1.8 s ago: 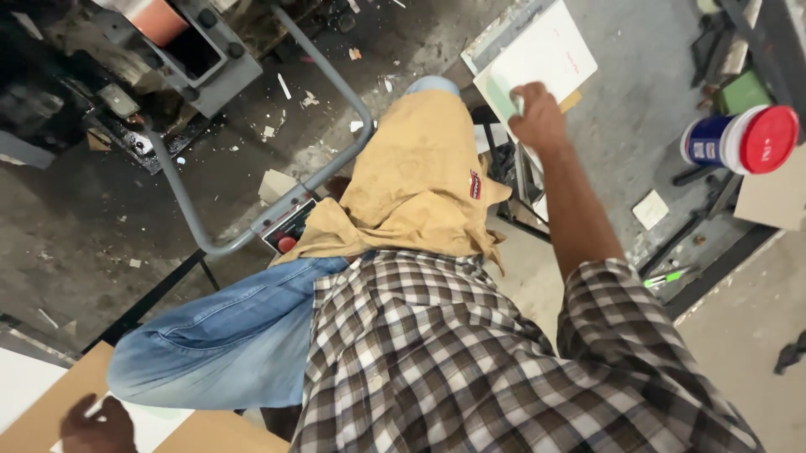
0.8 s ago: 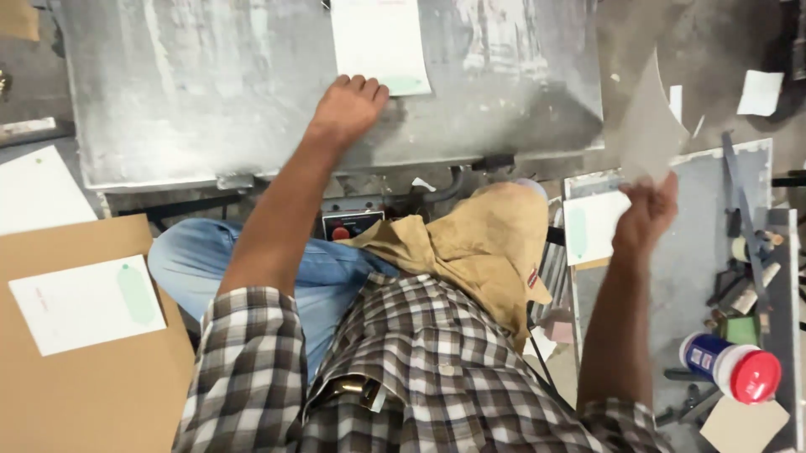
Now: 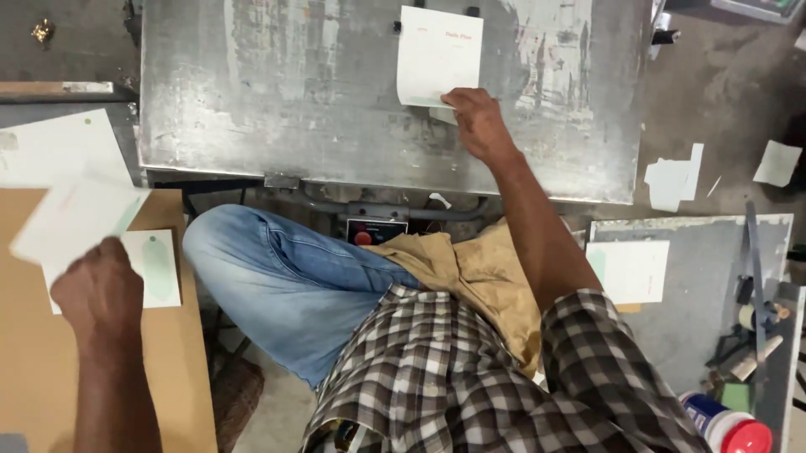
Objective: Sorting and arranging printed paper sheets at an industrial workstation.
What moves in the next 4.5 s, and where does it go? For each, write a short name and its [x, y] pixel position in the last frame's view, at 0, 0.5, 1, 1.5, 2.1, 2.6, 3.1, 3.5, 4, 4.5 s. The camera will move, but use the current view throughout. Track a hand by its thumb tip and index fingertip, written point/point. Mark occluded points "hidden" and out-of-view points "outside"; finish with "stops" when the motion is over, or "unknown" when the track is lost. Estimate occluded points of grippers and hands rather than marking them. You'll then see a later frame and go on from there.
white printed sheet with green patch: [78, 220] [148, 239] [146, 237] [121, 262] [121, 262] [121, 262] [121, 262] [121, 262] hidden hidden
white printed sheet with green patch: [438, 57] [469, 81] hidden hidden hidden hidden [430, 108] [147, 174] [106, 267] [106, 247]
white printed sheet with green patch: [628, 271] [628, 271] [628, 271] [654, 278] [645, 269] [704, 260] [536, 96] [433, 81] [446, 101] hidden
left hand: [117, 257]/[123, 268] [196, 267]/[181, 260] [174, 254]/[151, 251] [148, 249]/[135, 247] [237, 166]/[229, 148] [462, 57]/[455, 28] [396, 163]/[401, 158] [160, 231]/[161, 241] [191, 284]/[182, 281] [176, 263]/[152, 266]
right hand: [459, 115]/[444, 99] [507, 128]/[520, 98] [586, 274]/[630, 265] [596, 291]/[616, 275] [616, 296]/[617, 280] [696, 287]/[694, 271] [545, 164]/[539, 143] [452, 134]/[439, 119] [468, 145]/[476, 112] [587, 273]/[632, 265]

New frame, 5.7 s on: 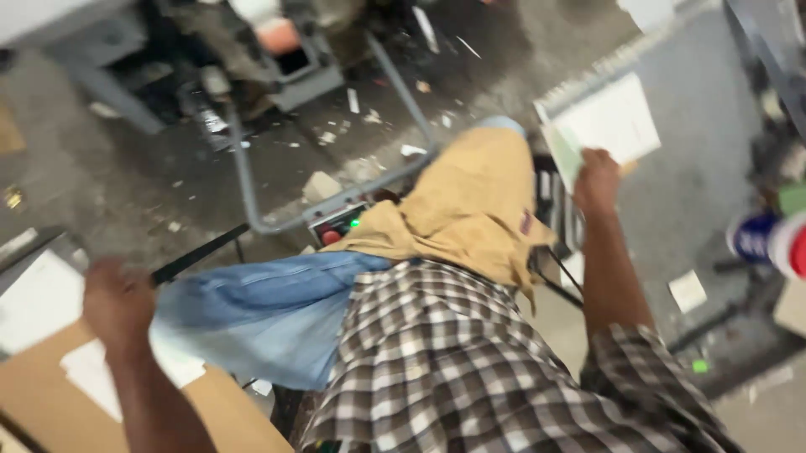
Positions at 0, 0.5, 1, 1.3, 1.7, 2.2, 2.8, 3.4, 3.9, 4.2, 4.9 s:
white printed sheet with green patch: hidden hidden [257, 107] [107, 252] [63, 399] [82, 387] [94, 396] stops
white printed sheet with green patch: [604, 126] [646, 99] [400, 20] [269, 78] [257, 74] [246, 59] hidden hidden hidden hidden [184, 221]
white printed sheet with green patch: hidden [577, 143] [577, 143] [577, 143] [577, 143] [577, 143] [595, 138] [586, 131] [609, 135] [631, 98] [279, 109]
left hand: [134, 277]/[127, 276] [252, 45]/[237, 29] [292, 163]/[295, 153] [194, 286]/[195, 286] [143, 390]/[145, 397] [164, 366]/[152, 369] [150, 362]/[131, 361] [103, 367]/[82, 358] [168, 200]/[156, 185] [248, 90]/[221, 61] [231, 275]/[231, 268]
right hand: [583, 173]/[581, 154] [649, 124]/[648, 110] [439, 81]/[433, 65] [331, 118]/[304, 107] [318, 127]/[293, 107] [442, 102]/[444, 79] [546, 184]/[566, 158] [555, 182]/[560, 156] [615, 158]/[610, 146] [635, 126]/[638, 108] [342, 140]/[317, 131]

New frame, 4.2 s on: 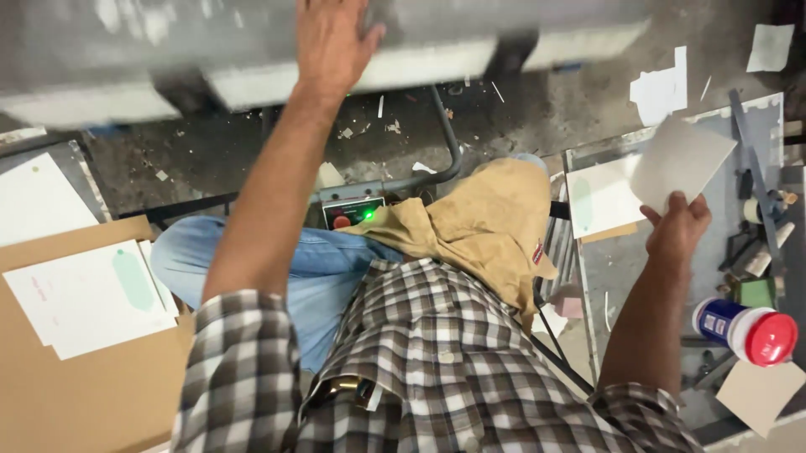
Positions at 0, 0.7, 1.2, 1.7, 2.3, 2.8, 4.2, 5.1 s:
white printed sheet with green patch: hidden [259, 136] [82, 308] [74, 296] stops
white printed sheet with green patch: [680, 167] [384, 66] [363, 55] [355, 24] hidden hidden [330, 114] outside
white printed sheet with green patch: [602, 198] [602, 198] [602, 198] [602, 198] [630, 209] [627, 209] [452, 64] [378, 52]
left hand: [376, 35]/outside [272, 207]/[275, 200] [134, 324]/[139, 329] [136, 306]/[121, 304] [129, 305]/[113, 299] [107, 298]/[88, 290] [333, 175]/[336, 169] outside
right hand: [674, 193]/[678, 180] [423, 117]/[404, 100] [398, 113]/[383, 86] [517, 121]/[534, 100] [573, 238]/[604, 218] [578, 241]/[601, 220] [472, 121]/[463, 106] [399, 117]/[401, 64]

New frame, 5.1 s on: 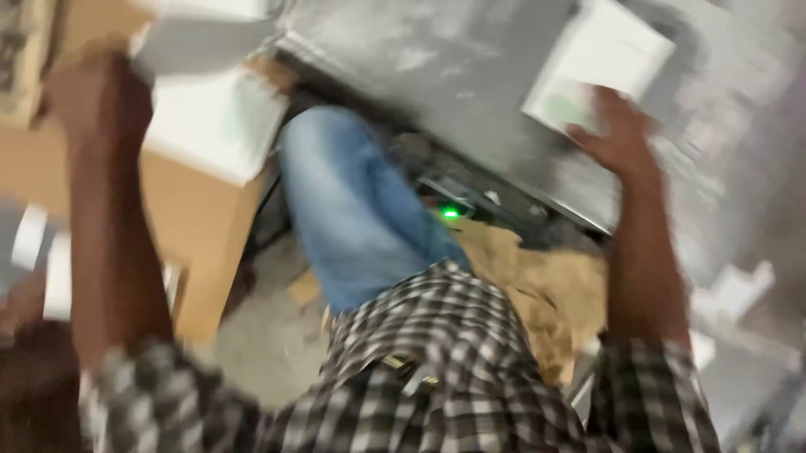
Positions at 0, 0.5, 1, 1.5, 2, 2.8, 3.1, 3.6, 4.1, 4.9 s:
white printed sheet with green patch: [201, 44] [154, 143] [224, 132] [224, 132] [224, 132] [224, 132] [224, 132] hidden hidden hidden
white printed sheet with green patch: [600, 69] hidden hidden hidden hidden [570, 82] [274, 6] [168, 134] [186, 146] [205, 140]
white printed sheet with green patch: [675, 336] [675, 336] [675, 336] [668, 358] [652, 349] [724, 193] [568, 102] [555, 75] hidden hidden
white printed sheet with green patch: hidden hidden hidden hidden hidden [673, 343] [673, 343] [673, 343] [673, 343] [677, 371]
left hand: [114, 88]/[122, 93] [161, 172]/[162, 176] [196, 159]/[186, 150] [188, 120]/[188, 110] [452, 87]/[462, 78] [500, 110]/[507, 107] [230, 59]/[235, 58] [199, 176]/[202, 174] [202, 187]/[195, 182] [193, 154]/[181, 135]
right hand: [566, 134]/[595, 92] [672, 172]/[686, 163] [618, 327]/[664, 334] [609, 355]/[644, 350] [621, 360]/[629, 346] [677, 253]/[692, 234] [560, 167]/[554, 137] [536, 140]/[546, 105] [657, 198]/[695, 187] [610, 362]/[637, 357]

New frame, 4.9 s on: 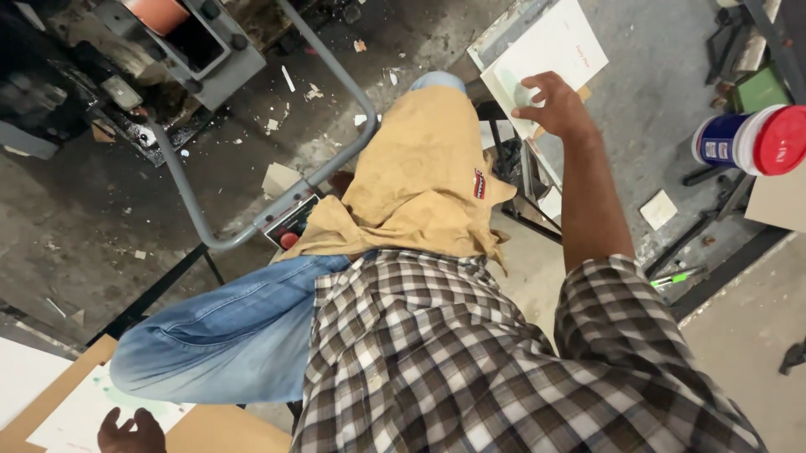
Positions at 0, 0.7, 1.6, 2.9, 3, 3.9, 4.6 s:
white printed sheet with green patch: hidden hidden [114, 115] [95, 447] stops
white printed sheet with green patch: [548, 58] [523, 59] outside hidden hidden hidden hidden
white printed sheet with green patch: hidden hidden [528, 51] [528, 51] [528, 51] [545, 52] [523, 72]
left hand: [141, 408]/[116, 412] [83, 239]/[67, 222] [179, 168]/[178, 158] [177, 412]/[163, 420] [173, 416]/[153, 424] [109, 413]/[86, 415] [146, 104]/[111, 78]
right hand: [513, 115]/[525, 83] [527, 92]/[518, 79] [405, 23]/outside unknown

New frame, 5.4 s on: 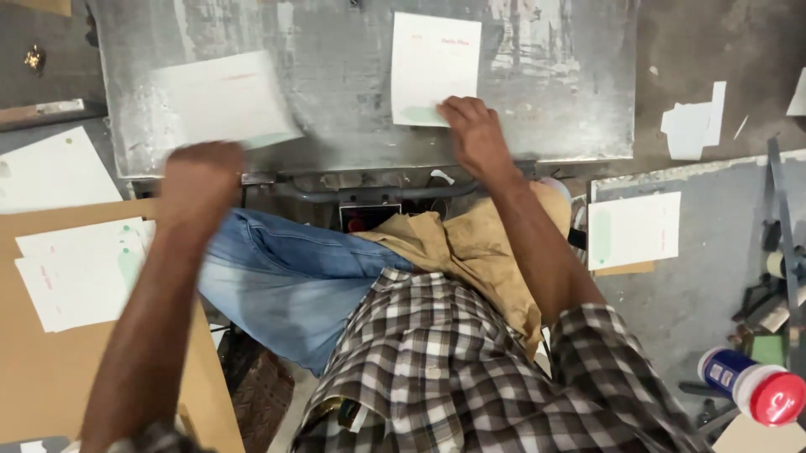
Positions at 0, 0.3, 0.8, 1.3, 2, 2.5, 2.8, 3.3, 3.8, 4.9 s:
white printed sheet with green patch: [224, 103] [33, 246] [107, 274] [130, 253] [110, 272] [110, 272] [110, 272] [110, 272] [110, 272] hidden
white printed sheet with green patch: [436, 70] [407, 42] [424, 60] hidden hidden hidden hidden [412, 60] [56, 184] hidden
white printed sheet with green patch: [633, 230] [633, 230] [633, 230] [633, 230] [652, 241] [649, 228] [654, 235] [698, 87] [408, 58] hidden
left hand: [232, 172]/[230, 169] [58, 283]/[63, 284] [151, 286]/[143, 285] [135, 276]/[113, 267] [117, 254]/[94, 243] [215, 163]/[211, 145] [411, 82]/[410, 64] [395, 118]/[400, 113] [51, 240]/[60, 238] unknown
right hand: [463, 124]/[443, 104] [435, 99]/[416, 80] [445, 94]/[454, 51] [594, 232]/[638, 215] [599, 260]/[618, 242] [619, 258]/[621, 242] [657, 261]/[651, 250] [640, 175]/[642, 154] [439, 117]/[420, 99] [607, 246]/[651, 235]

